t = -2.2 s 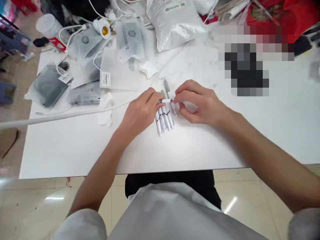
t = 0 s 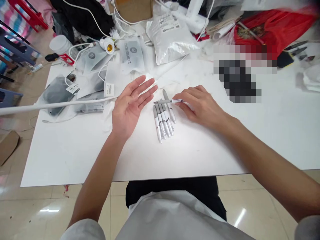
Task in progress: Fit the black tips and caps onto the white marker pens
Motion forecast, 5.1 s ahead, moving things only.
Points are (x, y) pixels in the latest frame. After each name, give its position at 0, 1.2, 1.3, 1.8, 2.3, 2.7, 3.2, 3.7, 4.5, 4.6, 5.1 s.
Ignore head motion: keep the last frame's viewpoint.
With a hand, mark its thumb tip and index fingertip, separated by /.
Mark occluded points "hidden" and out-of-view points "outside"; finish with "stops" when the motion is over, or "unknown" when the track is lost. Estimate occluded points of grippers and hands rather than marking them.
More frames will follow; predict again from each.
white marker pen: (173, 101) (169, 107) (169, 107) (171, 110) (169, 111) (172, 105) (173, 99) (173, 98) (171, 102) stops
grey pen tip section: (162, 102) (162, 109) (163, 109) (164, 113) (164, 114) hidden hidden hidden hidden hidden hidden
left hand: (141, 92)/(153, 79) (161, 108)/(165, 109) (160, 108)/(163, 111) (167, 116)/(168, 111) (164, 112)/(163, 114) (156, 108)/(163, 106) (151, 104)/(156, 104) (154, 104)/(155, 106) (156, 106)/(158, 107) stops
right hand: (180, 104)/(173, 102) (173, 111)/(167, 108) (173, 111)/(167, 109) (174, 111)/(169, 112) (171, 114)/(169, 113) (178, 106)/(169, 105) (179, 101)/(177, 100) (180, 101)/(176, 99) (177, 105)/(173, 104) stops

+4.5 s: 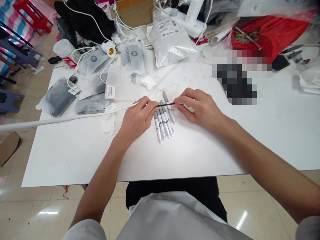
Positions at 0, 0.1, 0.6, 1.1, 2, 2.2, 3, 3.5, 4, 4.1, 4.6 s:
white marker pen: (171, 104) (171, 104) (171, 105) (171, 111) (170, 114) (170, 115) (167, 117) (170, 112) (171, 114) (170, 113) (174, 112)
left hand: (156, 108)/(158, 108) (157, 108)/(159, 109) (158, 109)/(160, 109) (164, 115)/(165, 112) (168, 117)/(165, 114) (169, 117)/(166, 113) (172, 120)/(171, 109) (166, 114)/(165, 113) (165, 115)/(166, 115) (165, 114)/(166, 115) (165, 115)/(169, 114)
right hand: (177, 106)/(172, 105) (176, 106)/(173, 106) (177, 107)/(173, 106) (173, 112)/(168, 111) (171, 117)/(166, 115) (170, 118)/(166, 116) (170, 119)/(167, 118) (172, 113)/(169, 111) (172, 114)/(168, 113) (172, 115)/(168, 114) (173, 117)/(172, 112)

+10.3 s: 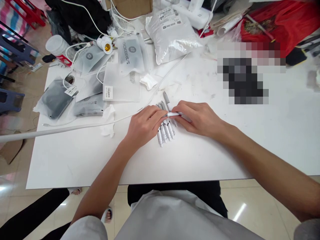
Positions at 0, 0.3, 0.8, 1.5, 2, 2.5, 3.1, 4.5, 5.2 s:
white marker pen: (174, 114) (171, 115) (173, 114) (172, 113) (167, 109) (168, 111) (169, 110) (176, 106) (209, 87)
grey pen tip section: (165, 115) (164, 117) hidden hidden hidden (160, 113) (160, 112) (161, 107) (193, 104)
left hand: (165, 117)/(167, 115) (165, 117)/(166, 117) (165, 117)/(168, 113) (165, 117)/(168, 114) (161, 113)/(164, 108) (163, 115)/(164, 109) (162, 114)/(164, 110) (156, 109)/(157, 109) (157, 111)/(159, 110)
right hand: (173, 117)/(173, 114) (174, 117)/(172, 117) (173, 115)/(172, 112) (174, 115)/(171, 113) (169, 110)/(164, 109) (170, 113)/(168, 112) (170, 113)/(168, 112) (170, 108)/(173, 108) (236, 58)/(213, 90)

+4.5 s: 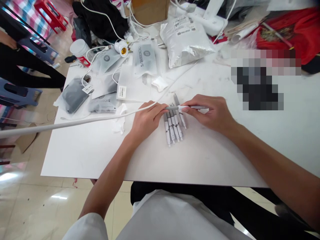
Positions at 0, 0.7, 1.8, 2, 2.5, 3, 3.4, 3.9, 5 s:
white marker pen: (187, 107) (222, 91) (222, 92) (224, 91) (227, 86) (200, 101) (188, 109) (193, 108) (193, 108)
white marker pen: (167, 129) (167, 129) (167, 129) (167, 129) (161, 128) (158, 131) (166, 126) (184, 113) (186, 107)
grey pen tip section: (172, 108) (204, 107) (203, 107) (204, 107) (214, 100) (188, 94) (181, 97) (185, 96) (185, 96)
grey pen tip section: (165, 117) (165, 117) (165, 117) (165, 117) (158, 115) (159, 117) (165, 115) (165, 105) (170, 108)
left hand: (167, 109)/(168, 110) (168, 111)/(169, 110) (166, 111)/(165, 108) (164, 112)/(165, 108) (160, 113)/(162, 110) (159, 117)/(160, 115) (165, 112)/(167, 110) (159, 102)/(160, 102) (163, 105)/(161, 115)
right hand: (181, 109)/(183, 109) (252, 64)/(226, 94) (253, 68)/(222, 97) (261, 67)/(227, 97) (253, 57)/(231, 82) (190, 104)/(189, 104) (179, 129)/(180, 112) (183, 119)/(179, 112) (186, 112)/(181, 111)

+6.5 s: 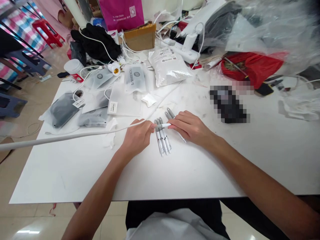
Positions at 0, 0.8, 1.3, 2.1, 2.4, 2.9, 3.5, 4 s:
white marker pen: (167, 125) (168, 123) (167, 122) (172, 118) (186, 108) (189, 116) (177, 118) (175, 117)
grey pen tip section: (158, 127) (160, 125) (160, 124) (156, 119) (150, 111) (151, 119) (153, 120) (153, 117)
left hand: (153, 125)/(152, 134) (159, 127)/(159, 125) (159, 127)/(156, 130) (153, 120)/(152, 119) (147, 116)/(146, 111) (154, 121)/(151, 120) (150, 120)/(151, 119) (146, 120)/(148, 118)
right hand: (170, 128)/(168, 127) (173, 124)/(169, 124) (170, 124)/(164, 120) (175, 120)/(171, 118) (185, 111)/(180, 110) (182, 118)/(179, 117) (177, 120)/(173, 119) (176, 118)/(174, 118)

